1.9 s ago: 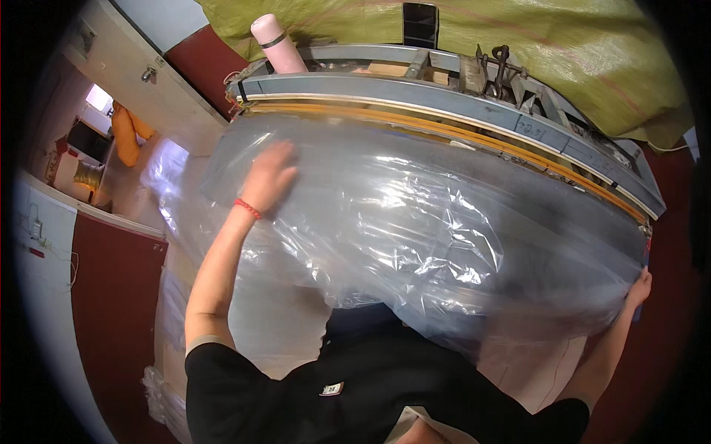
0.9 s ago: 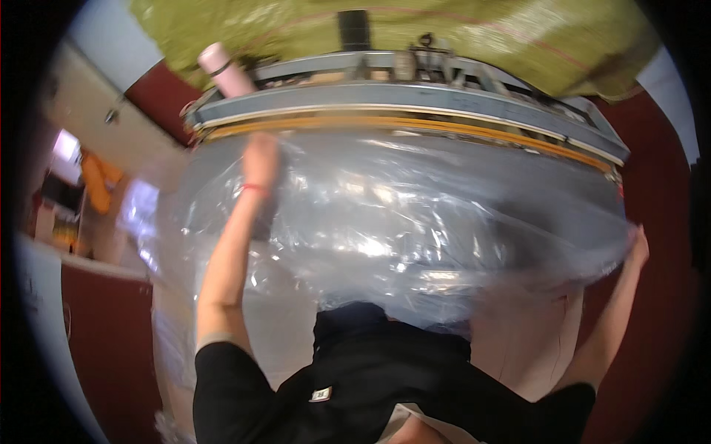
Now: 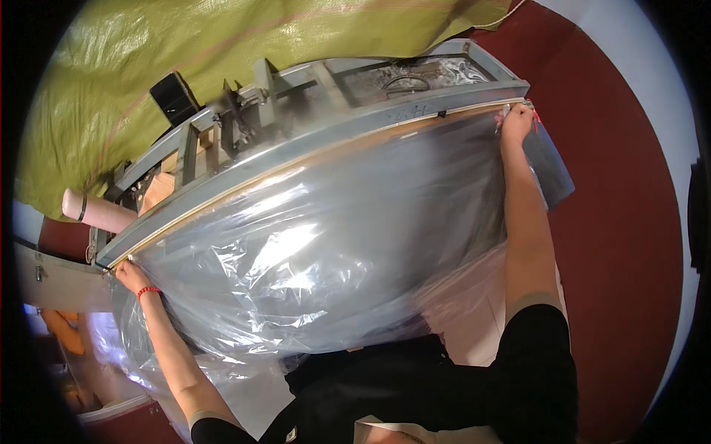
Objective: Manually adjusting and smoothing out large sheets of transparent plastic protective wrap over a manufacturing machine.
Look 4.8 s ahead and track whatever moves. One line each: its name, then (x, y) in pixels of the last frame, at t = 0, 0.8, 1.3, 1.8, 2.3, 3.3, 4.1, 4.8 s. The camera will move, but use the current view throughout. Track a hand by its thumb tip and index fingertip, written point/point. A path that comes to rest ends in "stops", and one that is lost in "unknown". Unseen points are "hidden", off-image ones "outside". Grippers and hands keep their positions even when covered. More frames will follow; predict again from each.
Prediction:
large transparent plastic sheet: (317, 255) (253, 322) (311, 258) (308, 298) (309, 291) (320, 280) (317, 268) (326, 325)
left hand: (125, 256)/(129, 260) (116, 325)/(110, 324) (198, 373)/(189, 361) (178, 341)/(167, 311) (172, 308)/(157, 293) (156, 245)/(156, 246) (134, 255)/(134, 251) (195, 303)/(190, 301)
right hand: (516, 103)/(513, 105) (260, 248)/(266, 236) (500, 163)/(509, 166) (509, 164)/(518, 168) (509, 167)/(519, 171) (510, 141)/(512, 146) (470, 107)/(471, 109) (512, 183)/(513, 176)

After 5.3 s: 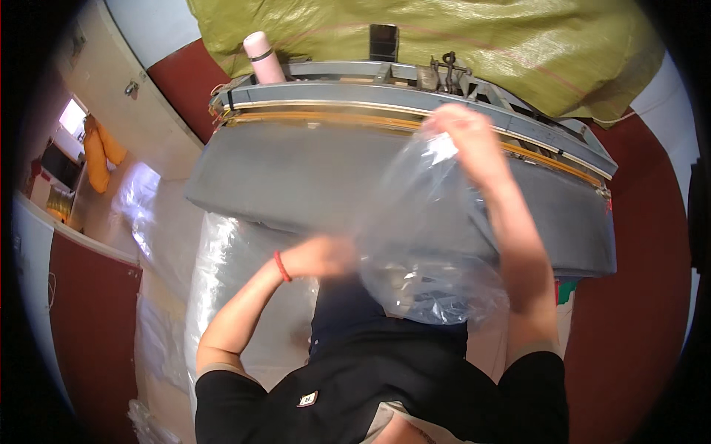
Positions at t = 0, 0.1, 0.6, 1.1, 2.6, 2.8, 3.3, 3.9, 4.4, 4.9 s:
large transparent plastic sheet: (428, 244) (449, 227) (353, 212) (327, 218) (188, 269) (219, 272) (342, 234) (443, 258) (454, 258) (482, 276)
left hand: (345, 264)/(344, 259) (288, 283)/(288, 280) (228, 151)/(215, 140) (214, 138)/(207, 131) (138, 259)/(127, 251) (165, 265)/(168, 249) (258, 382)/(256, 371) (498, 209)/(500, 197) (502, 212)/(508, 195) (489, 229)/(484, 219)
right hand: (447, 123)/(441, 125) (529, 120)/(525, 117) (606, 224)/(607, 225) (609, 223)/(613, 228) (261, 231)/(262, 229) (269, 157)/(271, 148) (480, 216)/(467, 211) (538, 253)/(534, 245) (525, 200)/(517, 204) (558, 270)/(560, 274)

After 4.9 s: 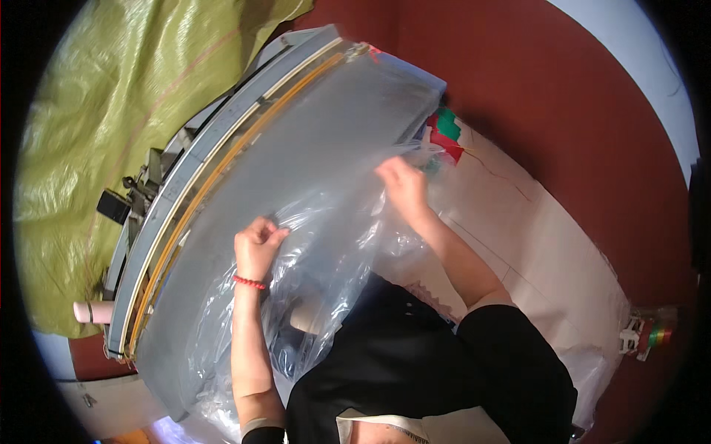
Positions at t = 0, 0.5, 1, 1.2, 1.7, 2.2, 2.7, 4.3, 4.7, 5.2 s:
large transparent plastic sheet: (322, 266) (334, 251) (329, 248) (322, 246) (297, 253) (277, 301) (270, 316) (281, 254) (230, 246) (245, 266)
left hand: (284, 233)/(272, 233) (273, 238)/(255, 218) (267, 236)/(255, 222) (258, 233)/(252, 232) (263, 204)/(260, 206) (282, 275)/(290, 260) (200, 355)/(203, 349) (175, 344)/(179, 345) (104, 327)/(108, 325) (143, 305)/(149, 309)
right hand: (378, 170)/(386, 169) (430, 156)/(433, 158) (423, 147)/(420, 144) (421, 112)/(418, 116) (372, 73)/(379, 77) (371, 73)/(374, 77) (383, 65)/(389, 70) (386, 39)/(384, 43) (330, 33)/(334, 41) (310, 80)/(315, 84)

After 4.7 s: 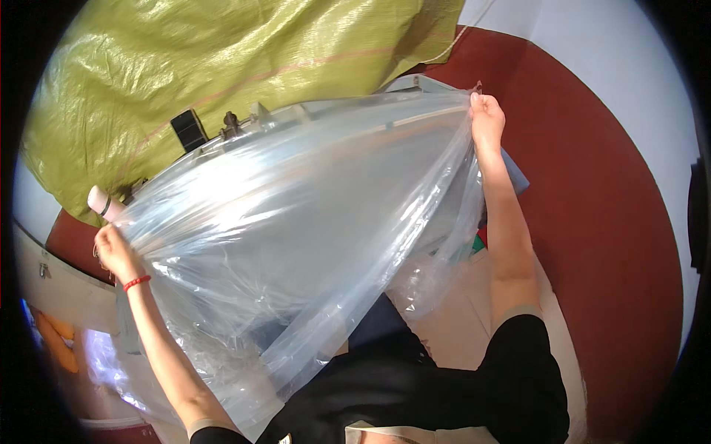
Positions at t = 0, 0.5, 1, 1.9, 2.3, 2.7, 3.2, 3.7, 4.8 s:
large transparent plastic sheet: (311, 233) (295, 255) (295, 255) (246, 314) (263, 309) (306, 290) (324, 282) (266, 303) (289, 285)
left hand: (113, 227)/(119, 228) (162, 232)/(166, 239) (156, 242)/(160, 245) (146, 297)/(139, 289) (121, 296)/(118, 294) (179, 278)/(159, 268) (345, 211)/(340, 195) (109, 290)/(104, 285) (160, 263)/(161, 263)
right hand: (470, 99)/(468, 106) (425, 125)/(428, 131) (441, 124)/(446, 125) (238, 244)/(250, 242) (379, 170)/(384, 170) (433, 164)/(436, 165) (428, 164)/(432, 165) (430, 164)/(434, 166) (463, 154)/(463, 156)

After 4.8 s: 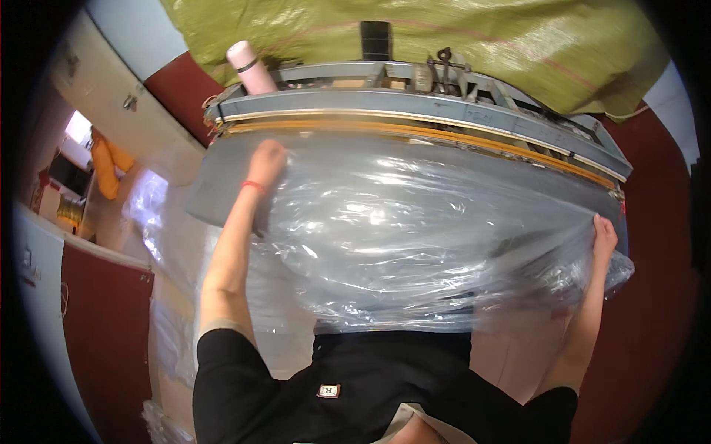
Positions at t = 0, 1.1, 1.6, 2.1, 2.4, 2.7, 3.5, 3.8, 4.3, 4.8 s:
large transparent plastic sheet: (405, 239) (427, 227) (417, 237) (455, 264) (485, 282) (480, 250) (440, 235) (387, 227) (403, 257) (405, 257)
left hand: (280, 149)/(280, 150) (248, 131)/(255, 130) (179, 178)/(180, 177) (380, 274)/(381, 198) (388, 213)/(393, 207) (331, 149)/(329, 154) (371, 305)/(376, 298) (185, 197)/(186, 192) (450, 154)/(439, 140) (437, 159)/(416, 157)
right hand: (597, 216)/(596, 218) (587, 177)/(589, 178) (637, 236)/(644, 234) (608, 273)/(614, 271) (612, 260)/(610, 259) (622, 225)/(617, 228) (618, 176)/(610, 185) (552, 136)/(545, 146) (484, 146)/(477, 155) (467, 171)/(455, 150)

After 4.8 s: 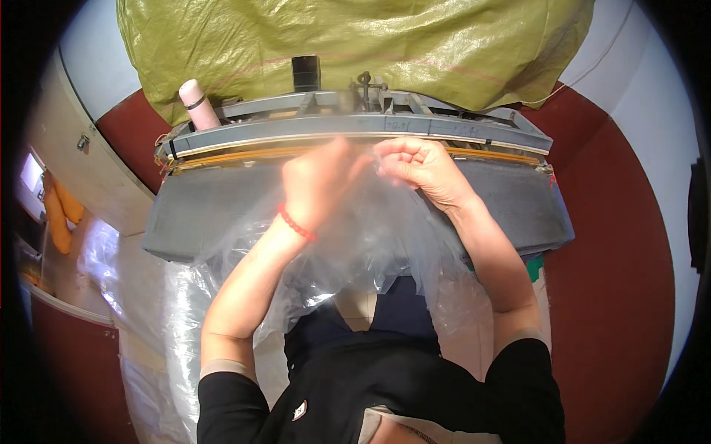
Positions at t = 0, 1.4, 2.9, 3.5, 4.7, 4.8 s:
large transparent plastic sheet: (350, 244) (286, 251) (431, 240) (430, 246) (447, 255) (451, 255)
left hand: (364, 160)/(346, 159) (123, 178)/(113, 173) (517, 299)/(521, 279) (521, 290)/(524, 276) (482, 334)/(490, 334) (461, 340)/(476, 339)
right hand: (389, 163)/(378, 150) (571, 216)/(572, 216) (553, 198)/(548, 206) stops

